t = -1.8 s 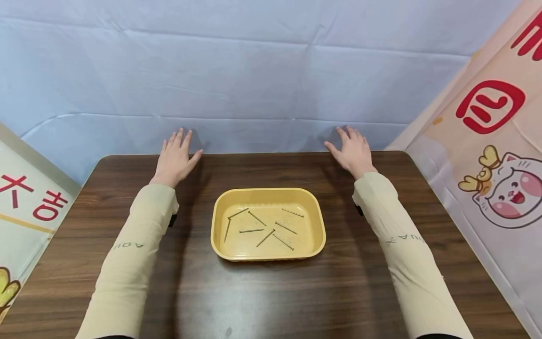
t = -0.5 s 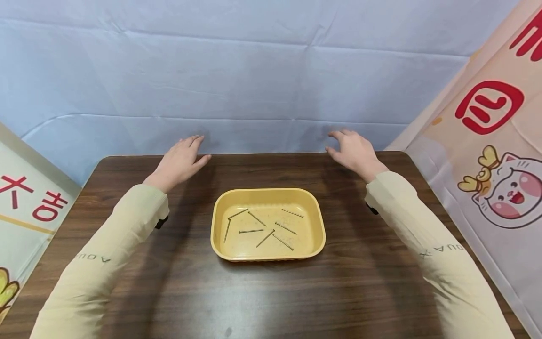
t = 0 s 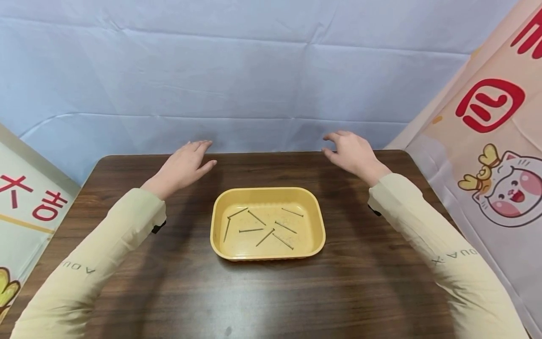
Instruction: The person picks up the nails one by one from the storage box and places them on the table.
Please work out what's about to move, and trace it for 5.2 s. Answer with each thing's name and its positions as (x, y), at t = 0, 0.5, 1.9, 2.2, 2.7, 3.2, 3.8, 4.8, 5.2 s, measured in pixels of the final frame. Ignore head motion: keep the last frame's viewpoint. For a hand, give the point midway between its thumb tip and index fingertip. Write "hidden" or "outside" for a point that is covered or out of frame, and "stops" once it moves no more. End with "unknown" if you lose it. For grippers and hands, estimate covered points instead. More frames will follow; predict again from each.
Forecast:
left hand: (219, 152) (224, 158) (235, 177) (236, 182) (238, 189) (238, 195) (236, 199) (233, 203) (232, 203)
right hand: (329, 144) (328, 147) (316, 165) (313, 168) (308, 173) (305, 176) (305, 176) (301, 182) (298, 184)

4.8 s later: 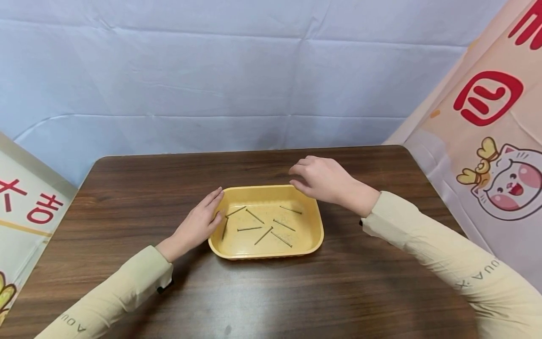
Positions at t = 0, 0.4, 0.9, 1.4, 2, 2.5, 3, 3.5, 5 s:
right hand: (297, 178) (294, 180) (291, 187) (287, 189) (284, 192) (283, 193) (281, 200) (282, 206) (289, 211)

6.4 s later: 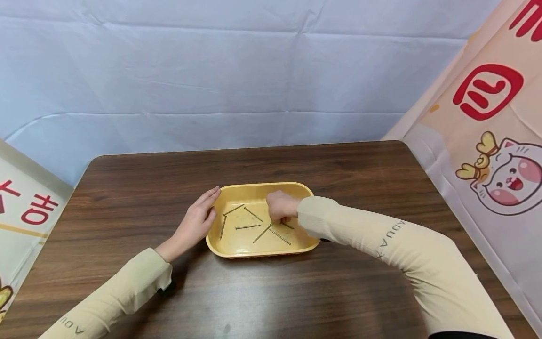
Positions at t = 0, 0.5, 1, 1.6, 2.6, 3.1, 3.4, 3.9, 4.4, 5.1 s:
thin metal nail: (285, 224) (286, 224) (285, 218) (286, 214) (287, 205) (290, 199) (294, 196) (302, 191) (313, 188) (326, 185)
right hand: (284, 216) (284, 217) (283, 210) (286, 205) (285, 198) (290, 193) (294, 189) (303, 185) (314, 182) (327, 178)

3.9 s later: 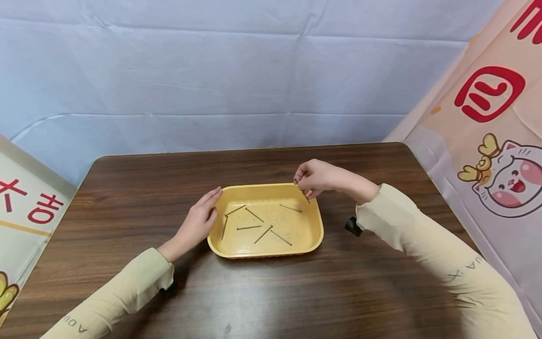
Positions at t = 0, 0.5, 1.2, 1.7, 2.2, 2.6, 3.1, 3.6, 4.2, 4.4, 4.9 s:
thin metal nail: (303, 192) (314, 189) (327, 186) (334, 184) (338, 185) (339, 187) (339, 188) (339, 191) stops
right hand: (304, 186) (315, 183) (329, 179) (336, 178) (340, 179) (341, 181) (342, 182) (342, 185) (343, 187) stops

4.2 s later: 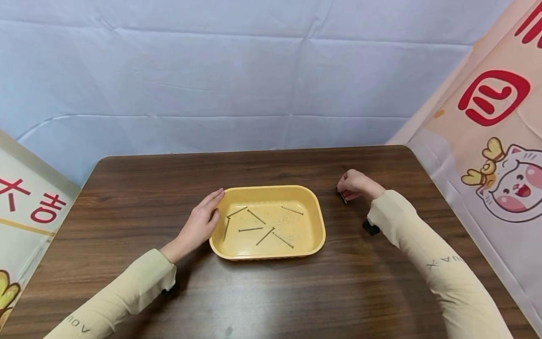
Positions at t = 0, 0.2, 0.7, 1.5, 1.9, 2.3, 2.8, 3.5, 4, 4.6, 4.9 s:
right hand: (346, 190) (346, 189) (347, 191) (349, 190) (351, 189) (349, 185) (346, 182) (338, 181) (335, 179) (326, 180) (318, 180)

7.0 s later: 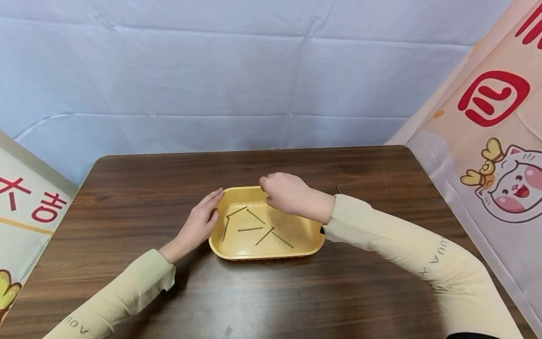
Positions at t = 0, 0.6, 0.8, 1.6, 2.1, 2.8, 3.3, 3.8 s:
thin metal nail: (264, 236) (264, 236) (264, 236) (264, 236) (264, 236) (262, 239) (257, 236) (250, 229)
right hand: (274, 194) (266, 210) (265, 213) (265, 222) (268, 229) (271, 231) (269, 232) (265, 227)

